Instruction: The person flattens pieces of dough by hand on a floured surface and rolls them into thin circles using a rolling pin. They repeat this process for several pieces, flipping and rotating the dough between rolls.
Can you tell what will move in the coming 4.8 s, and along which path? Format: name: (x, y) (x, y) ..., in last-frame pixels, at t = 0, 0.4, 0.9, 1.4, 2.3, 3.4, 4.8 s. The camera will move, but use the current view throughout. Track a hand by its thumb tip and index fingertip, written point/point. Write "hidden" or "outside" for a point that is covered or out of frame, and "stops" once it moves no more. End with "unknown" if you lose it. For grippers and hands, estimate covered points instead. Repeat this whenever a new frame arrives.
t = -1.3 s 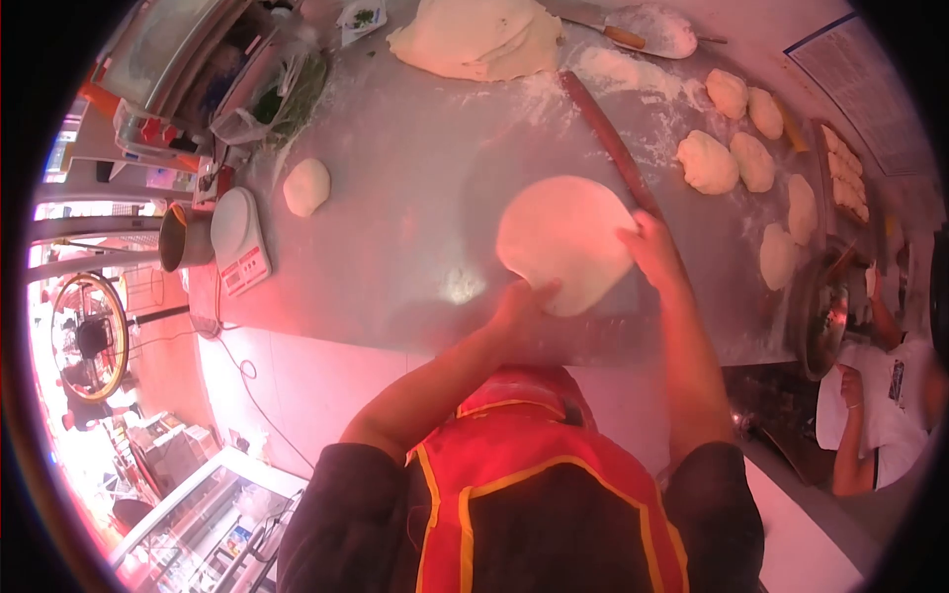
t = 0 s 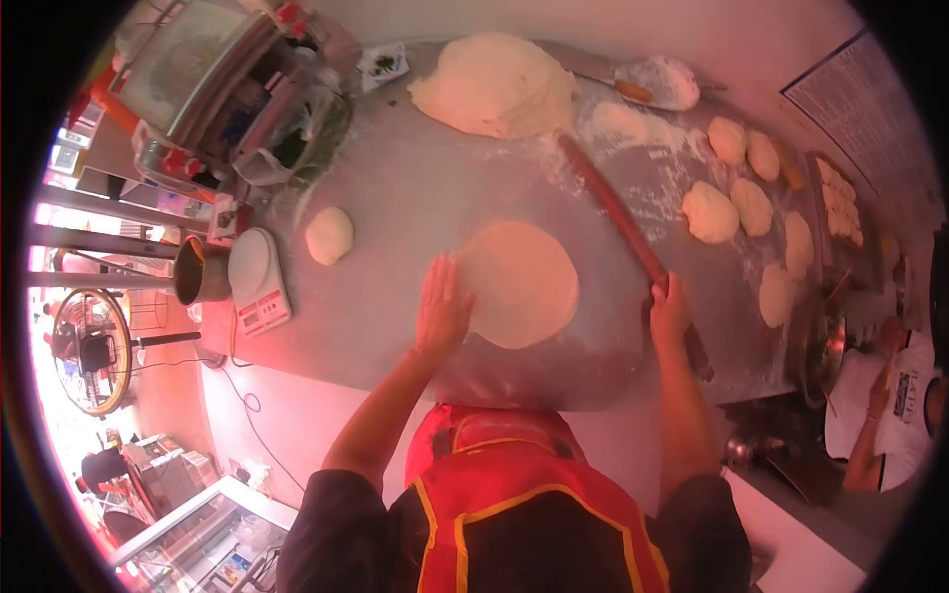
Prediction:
flat round dough sheet: (513, 283) (513, 283) (513, 283) (513, 283) (513, 283) (513, 283) (403, 273)
long wooden rolling pin: (645, 254) (534, 311) (538, 270) (522, 339) (596, 295) (493, 339) (389, 237)
left hand: (465, 295)/(448, 262) (432, 301)/(411, 266) (439, 235)/(427, 206) (429, 321)/(415, 281) (573, 269)/(580, 235) (438, 444)/(423, 443) (430, 244)/(421, 215)
right hand: (651, 289)/(666, 273) (581, 323)/(595, 293) (587, 273)/(606, 242) (580, 366)/(594, 337) (632, 377)/(648, 361) (516, 302)/(514, 268) (504, 305)/(503, 289)

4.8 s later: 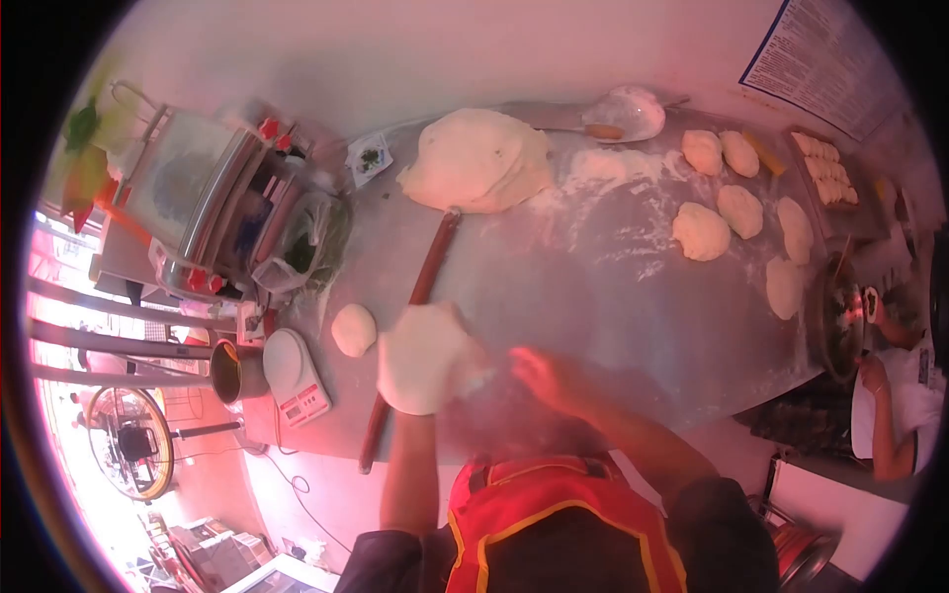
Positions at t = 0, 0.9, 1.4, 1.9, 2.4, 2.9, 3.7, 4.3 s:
flat round dough sheet: (427, 357) (477, 158) stops
small dough ball: (353, 329) (356, 329) (353, 336) (536, 272) (536, 298) (535, 322) stops
left hand: (445, 331)/(431, 307) (357, 314)/(339, 302) (356, 327)/(343, 326) (526, 256)/(510, 244) (562, 269)/(558, 238) (533, 323)/(518, 294) (487, 289)/(469, 268) (451, 342)/(440, 318)
right hand: (521, 372)/(518, 357) (576, 211)/(589, 176) (561, 334)/(550, 299) (587, 286)/(591, 263) (551, 255)/(565, 233) (596, 310)/(618, 283) (630, 185)/(629, 186) (585, 297)/(582, 284)

